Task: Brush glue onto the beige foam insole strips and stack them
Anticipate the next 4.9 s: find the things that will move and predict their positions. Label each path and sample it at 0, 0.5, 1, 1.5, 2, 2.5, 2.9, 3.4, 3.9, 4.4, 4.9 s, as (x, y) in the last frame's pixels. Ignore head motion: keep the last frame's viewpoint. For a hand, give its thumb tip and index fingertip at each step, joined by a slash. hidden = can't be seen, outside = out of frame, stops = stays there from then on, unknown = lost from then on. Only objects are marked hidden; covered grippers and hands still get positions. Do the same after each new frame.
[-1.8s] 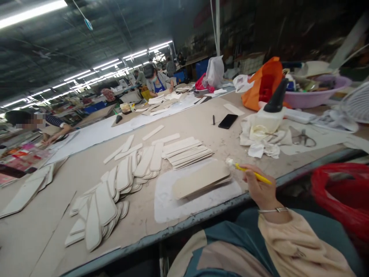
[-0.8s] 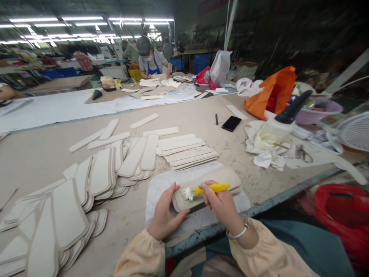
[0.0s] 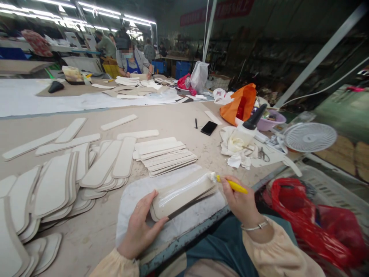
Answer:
yellow glue brush: (229, 183) (185, 211) (218, 192) (204, 194) (199, 185) (217, 182) (209, 202) (197, 218) (230, 192) (220, 191) (251, 189)
left hand: (164, 218)/(156, 193) (164, 216)/(153, 192) (165, 219)/(154, 192) (165, 220)/(154, 192) (164, 217)/(154, 192) (163, 216)/(154, 192) (164, 216)/(154, 192) (163, 216)/(154, 192) (164, 217)/(154, 193) (162, 216)/(154, 193) (152, 218)/(151, 196)
right hand: (222, 182)/(220, 179) (180, 210)/(176, 213) (211, 189)/(208, 190) (199, 190)/(197, 195) (196, 181)/(194, 188) (213, 183)/(210, 179) (202, 203)/(198, 196) (190, 220)/(185, 213) (224, 189)/(220, 188) (216, 190)/(210, 188) (249, 183)/(241, 182)

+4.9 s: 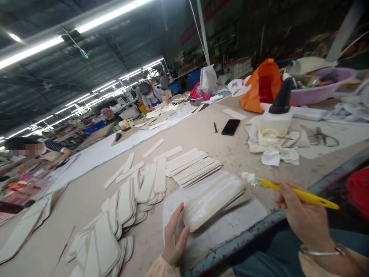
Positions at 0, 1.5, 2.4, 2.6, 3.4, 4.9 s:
yellow glue brush: (288, 192) (286, 189) (258, 180) (251, 180) (242, 181) (240, 185)
white foam strip: hidden (184, 156) (215, 198) (213, 200) (211, 201) (211, 202)
left hand: (185, 226)/(181, 207) (174, 161)/(172, 161) (191, 201)/(194, 204) (178, 206)/(182, 202) (186, 230)/(190, 221) unknown
right hand: (281, 185)/(274, 184) (280, 185)/(272, 182) (240, 184)/(254, 180) (235, 184)/(247, 179) (231, 185)/(237, 179) (232, 193)/(233, 188)

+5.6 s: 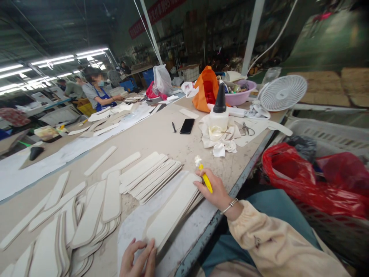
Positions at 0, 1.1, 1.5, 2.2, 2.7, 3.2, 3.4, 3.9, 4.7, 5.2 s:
yellow glue brush: (204, 175) (198, 170) (212, 164) (220, 162) (214, 169) (211, 170) (209, 168) stops
beige rounded insole piece: (174, 211) (181, 208) (192, 212) (202, 216) (200, 224) (206, 223) (204, 219) (205, 224) (203, 227) (206, 232)
white foam strip: (174, 210) (181, 208) (192, 211) (202, 216) (200, 223) (206, 222) (204, 218) (205, 223) (203, 226) (206, 231)
left hand: (149, 251)/(154, 242) (178, 237)/(165, 203) (175, 222)/(168, 200) (171, 203)/(168, 190) (193, 192)/(194, 189) (198, 196)/(198, 189) (207, 213)/(202, 195) (202, 224)/(202, 216) (210, 260)/(208, 239) (204, 265)/(202, 236)
right hand: (197, 182)/(200, 177) (194, 176)/(195, 174) (201, 173)/(208, 168) (208, 172)/(217, 164) (204, 180)/(212, 172) (200, 180)/(208, 173) (198, 178)/(206, 170) (198, 175)/(206, 168) stops

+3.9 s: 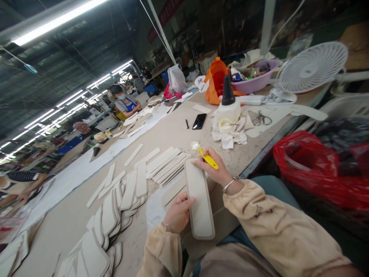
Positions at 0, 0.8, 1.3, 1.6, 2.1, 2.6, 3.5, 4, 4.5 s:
yellow glue brush: (206, 156) (206, 157) (205, 156) (203, 164) (207, 158) (208, 158) (214, 149) (217, 150) hidden
beige rounded insole piece: (199, 199) (200, 201) (201, 204) (202, 208) (126, 204) hidden hidden hidden hidden
white foam strip: (199, 198) (200, 201) (200, 203) (198, 209) (124, 205) hidden hidden hidden hidden
stack of beige insole pieces: (221, 219) (221, 219) (221, 219) (221, 219) (221, 219) (221, 219) (205, 206) (209, 213) (188, 193)
left hand: (196, 198)/(200, 195) (202, 223)/(205, 212) (196, 224)/(200, 209) (193, 206)/(199, 204) (119, 199)/(124, 197) unknown
right hand: (195, 162)/(204, 157) (196, 163)/(204, 158) (195, 162)/(204, 158) (191, 169)/(201, 164) (198, 161)/(206, 156) (198, 159)/(206, 156) (204, 151)/(211, 149) (207, 151)/(214, 148) unknown

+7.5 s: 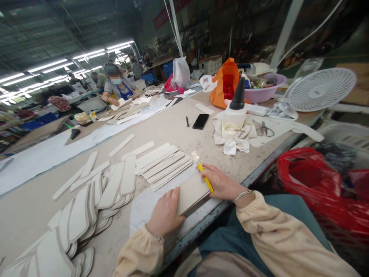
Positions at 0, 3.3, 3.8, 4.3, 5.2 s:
yellow glue brush: (204, 173) (253, 135) (185, 200) (173, 206) (173, 205)
stack of beige insole pieces: (191, 198) (178, 213) stops
beige rounded insole piece: (190, 192) (172, 197) stops
left hand: (182, 216)/(180, 189) (151, 229)/(156, 220) (160, 235)/(149, 212) (164, 227)/(152, 208) (170, 229)/(156, 202)
right hand: (208, 191)/(200, 180) (247, 125)/(243, 134) (180, 198)/(179, 199) (168, 204)/(168, 207) (168, 203)/(169, 207)

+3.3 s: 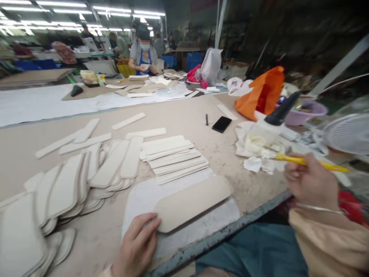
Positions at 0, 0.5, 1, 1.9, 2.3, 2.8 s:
yellow glue brush: (304, 162) (208, 213) (190, 215) (191, 214) (197, 210) (244, 192)
left hand: (151, 232)/(160, 223) (163, 243)/(155, 212) (167, 232)/(158, 207) (173, 237)/(164, 201) (169, 232)/(161, 203) (168, 228)/(160, 203)
right hand: (302, 148)/(289, 155) (205, 210)/(198, 208) (186, 211)/(181, 213) (187, 211)/(183, 214) (192, 205)/(190, 211) (238, 186)/(235, 194)

